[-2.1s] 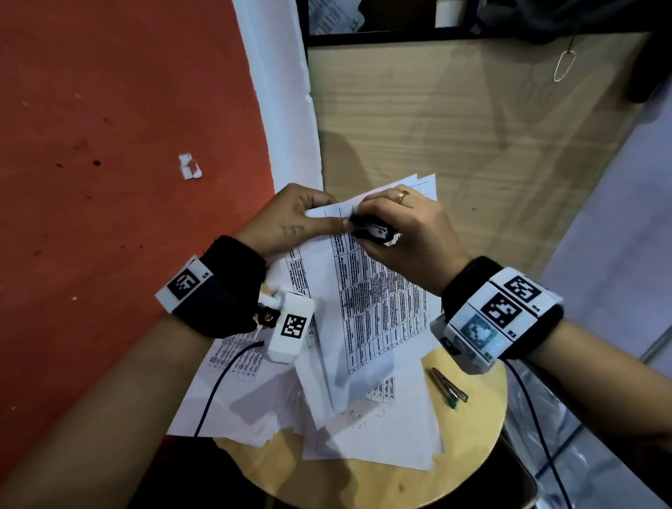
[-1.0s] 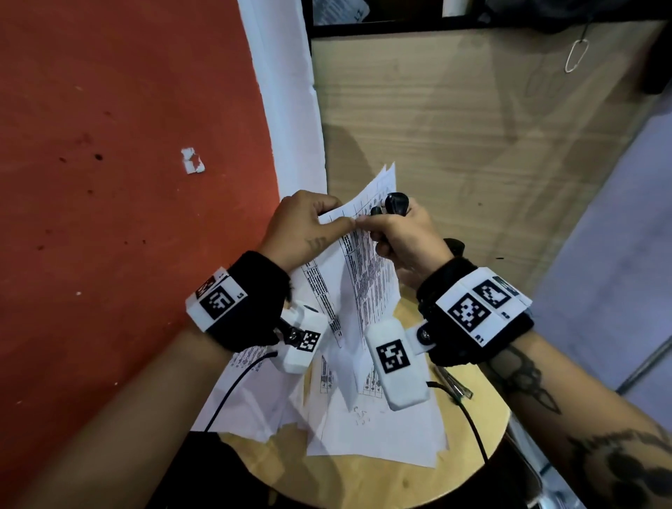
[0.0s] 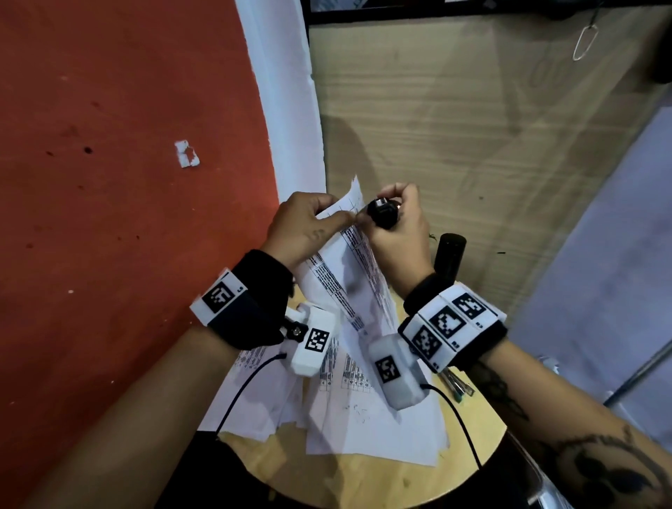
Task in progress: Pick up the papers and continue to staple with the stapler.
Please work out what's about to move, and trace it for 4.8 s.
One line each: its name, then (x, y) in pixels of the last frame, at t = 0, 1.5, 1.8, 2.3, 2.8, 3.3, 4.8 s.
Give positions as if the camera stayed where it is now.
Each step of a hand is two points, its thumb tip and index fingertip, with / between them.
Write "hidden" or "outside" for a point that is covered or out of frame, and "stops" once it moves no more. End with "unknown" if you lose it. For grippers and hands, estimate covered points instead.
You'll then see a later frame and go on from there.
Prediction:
small black stapler tool: (383, 212) (392, 210) (405, 205) (437, 197) (389, 224) (384, 222) (402, 282)
set of printed sheets with long table: (346, 283) (357, 292) (357, 297) (368, 297) (370, 305) (364, 304) (331, 292)
left hand: (361, 209)/(355, 213) (369, 224)/(341, 228) (379, 220)/(348, 224) (376, 218)/(364, 223) (392, 214)/(374, 221) (383, 209)/(359, 221) (331, 217)/(330, 216)
right hand: (354, 213)/(380, 198) (357, 222)/(380, 190) (376, 216)/(395, 187) (399, 195)/(433, 178) (375, 254)/(382, 211) (378, 238)/(381, 212) (377, 300)/(390, 279)

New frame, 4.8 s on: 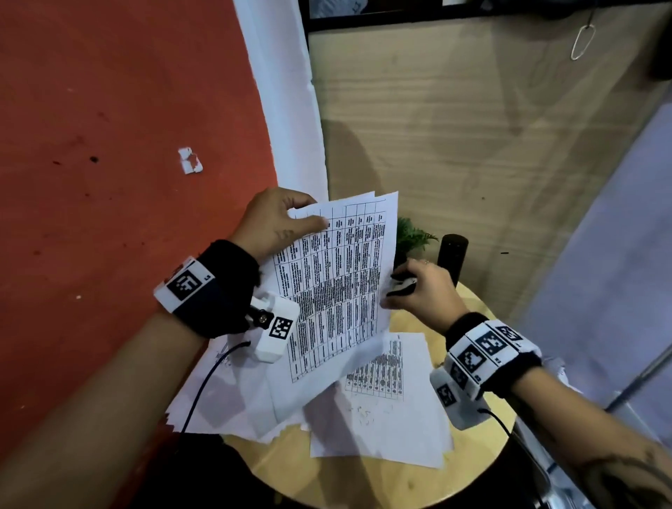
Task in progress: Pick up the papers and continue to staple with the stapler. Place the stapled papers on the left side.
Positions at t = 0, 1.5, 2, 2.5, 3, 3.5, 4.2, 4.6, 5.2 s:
small black stapler tool: (402, 283) (394, 329) (423, 405) (421, 406) (418, 405) (419, 404) (422, 323) (410, 299) (420, 254)
set of printed sheets with long table: (331, 294) (295, 329) (246, 377) (251, 384) stops
set of printed sheets with short table: (378, 399) (378, 399) (378, 399) (378, 399) (374, 394) (376, 391) (389, 358) (385, 328) (384, 280)
left hand: (330, 220)/(329, 219) (258, 324)/(253, 305) (214, 367)/(202, 353) (355, 359)/(331, 348) (364, 361)/(335, 346) (358, 355)/(349, 352) (363, 337)/(360, 330) (359, 318)/(355, 311) (375, 241)/(364, 236)
right hand: (377, 302)/(390, 280) (385, 320)/(389, 321) (415, 393)/(421, 407) (410, 388)/(420, 407) (412, 392)/(418, 401) (412, 392)/(419, 400) (406, 338)/(414, 321) (395, 318)/(400, 295) (398, 287)/(392, 247)

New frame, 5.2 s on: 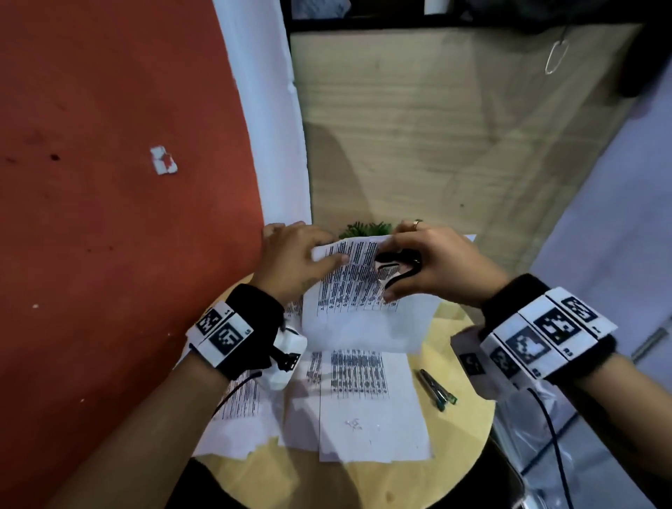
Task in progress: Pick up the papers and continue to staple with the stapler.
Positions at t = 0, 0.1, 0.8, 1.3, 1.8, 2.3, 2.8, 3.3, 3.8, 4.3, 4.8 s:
small black stapler tool: (399, 267) (401, 260) (377, 238) (368, 242) (365, 241) (362, 237) (375, 227) (389, 219) (393, 210) (386, 212) (382, 219)
set of printed sheets with short table: (362, 294) (365, 289) (386, 334) (370, 344) (370, 340) (369, 349) (374, 306) (366, 300) (367, 284) (359, 267) (386, 312)
left hand: (354, 252)/(342, 246) (356, 247)/(344, 239) (371, 231)/(365, 231) (367, 232)/(366, 231) (363, 238)/(360, 235) (356, 240)/(361, 224) (350, 226)/(351, 224) (363, 222)/(347, 222) (369, 224)/(339, 229) (361, 222)/(348, 228) (357, 220)/(365, 221)
right hand: (376, 300)/(371, 259) (378, 296)/(371, 251) (363, 266)/(361, 216) (357, 262)/(356, 223) (355, 264)/(354, 223) (341, 254)/(351, 224) (340, 239)/(357, 211) (342, 227)/(363, 209) (344, 205)/(367, 215) (338, 213)/(365, 211) (342, 230)/(369, 205)

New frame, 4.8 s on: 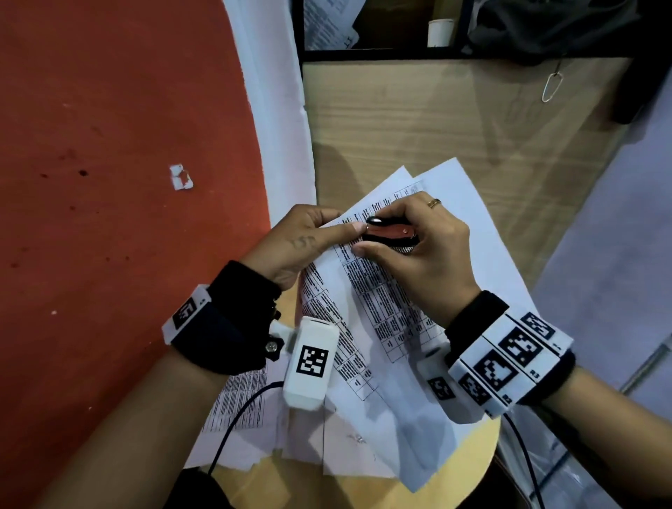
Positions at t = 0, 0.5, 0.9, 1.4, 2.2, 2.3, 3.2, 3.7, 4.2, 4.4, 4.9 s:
small black stapler tool: (390, 232) (393, 237) (395, 271) (388, 261) (396, 256) (399, 253) (374, 252) (376, 255) (386, 246) (403, 256) (399, 309)
set of printed sheets with short table: (394, 315) (387, 305) (352, 311) (343, 309) (353, 321) (357, 316) (368, 328) (356, 330) (356, 311) (341, 305) (330, 311)
left hand: (366, 233)/(374, 234) (360, 221)/(362, 225) (353, 253)/(341, 253) (336, 254)/(324, 250) (355, 252)/(340, 255) (360, 254)/(345, 257) (360, 258)/(368, 256) (364, 259)/(365, 252) (366, 239)/(362, 238) (346, 242)/(335, 248) (327, 265)/(315, 266)
right hand: (353, 242)/(377, 219) (359, 244)/(381, 229) (371, 283)/(386, 261) (367, 287)/(374, 255) (371, 286)/(373, 252) (368, 283)/(378, 245) (359, 271)/(368, 243) (356, 265)/(366, 244) (355, 252)/(372, 232) (370, 260)/(389, 247) (375, 323)/(380, 306)

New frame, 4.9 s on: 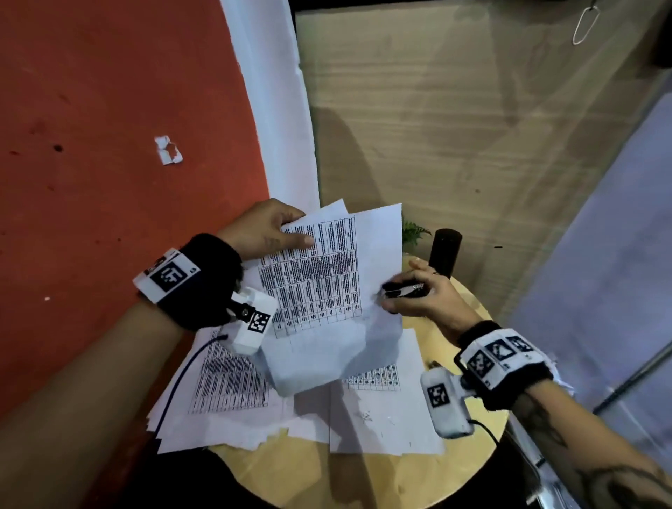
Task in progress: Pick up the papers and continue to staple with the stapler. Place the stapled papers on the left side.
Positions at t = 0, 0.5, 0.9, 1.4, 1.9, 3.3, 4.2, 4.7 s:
small black stapler tool: (405, 289) (388, 274) (354, 278) (418, 376) (426, 397) (422, 394) (407, 301) (407, 277)
set of printed sheets with short table: (328, 296) (330, 293) (309, 288) (231, 385) (236, 377) (222, 381) stops
set of printed sheets with handwritten note: (376, 409) (376, 409) (376, 409) (376, 409) (376, 409) (377, 357) (369, 312) (360, 288)
left hand: (324, 243)/(312, 244) (285, 251)/(288, 226) (265, 292)/(257, 280) (212, 361)/(194, 351) (281, 332)/(266, 321) (335, 362)/(323, 355) (322, 331)/(324, 318) (300, 261)/(268, 212)
right hand: (379, 304)/(385, 285) (376, 300)/(370, 273) (359, 278)/(354, 268) (412, 361)/(407, 368) (421, 382)/(415, 394) (417, 380)/(415, 396) (390, 321)/(396, 298) (382, 301)/(392, 272)

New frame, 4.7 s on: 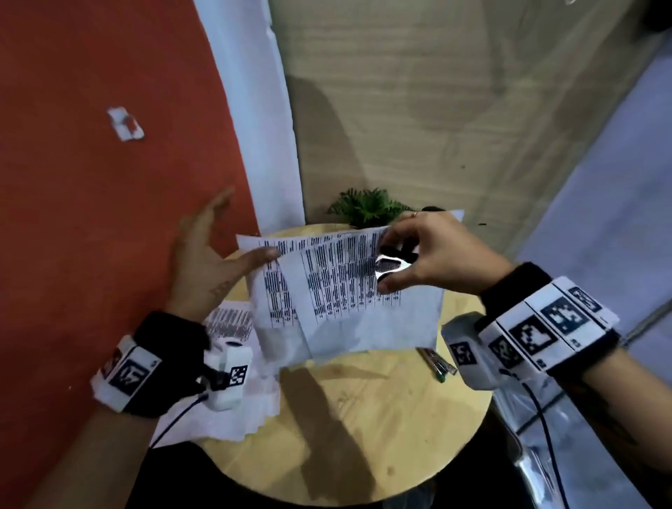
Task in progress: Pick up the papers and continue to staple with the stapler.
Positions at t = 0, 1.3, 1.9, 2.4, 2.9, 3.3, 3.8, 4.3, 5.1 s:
small black stapler tool: (396, 261) (390, 197) (349, 201) (334, 203) (363, 189) (359, 194) (369, 218) (362, 215) (362, 193)
set of printed sheets with handwritten note: (346, 294) (346, 285) (347, 300) (339, 298) (342, 269) (344, 267) (311, 270) (316, 284) (335, 281)
left hand: (278, 247)/(241, 194) (336, 208)/(331, 190) (336, 198)/(322, 203) (326, 210)/(325, 204) (331, 193)/(332, 187) (342, 182)/(320, 185) (309, 200)/(314, 181) (317, 222)/(304, 212) (342, 192)/(325, 198)
right hand: (370, 288)/(379, 256) (363, 218)/(376, 150) (341, 210)/(331, 177) (327, 198)/(335, 192) (328, 207)/(340, 175) (338, 206)/(346, 180) (353, 240)/(355, 204) (344, 251)/(335, 207) (352, 213)/(349, 171)

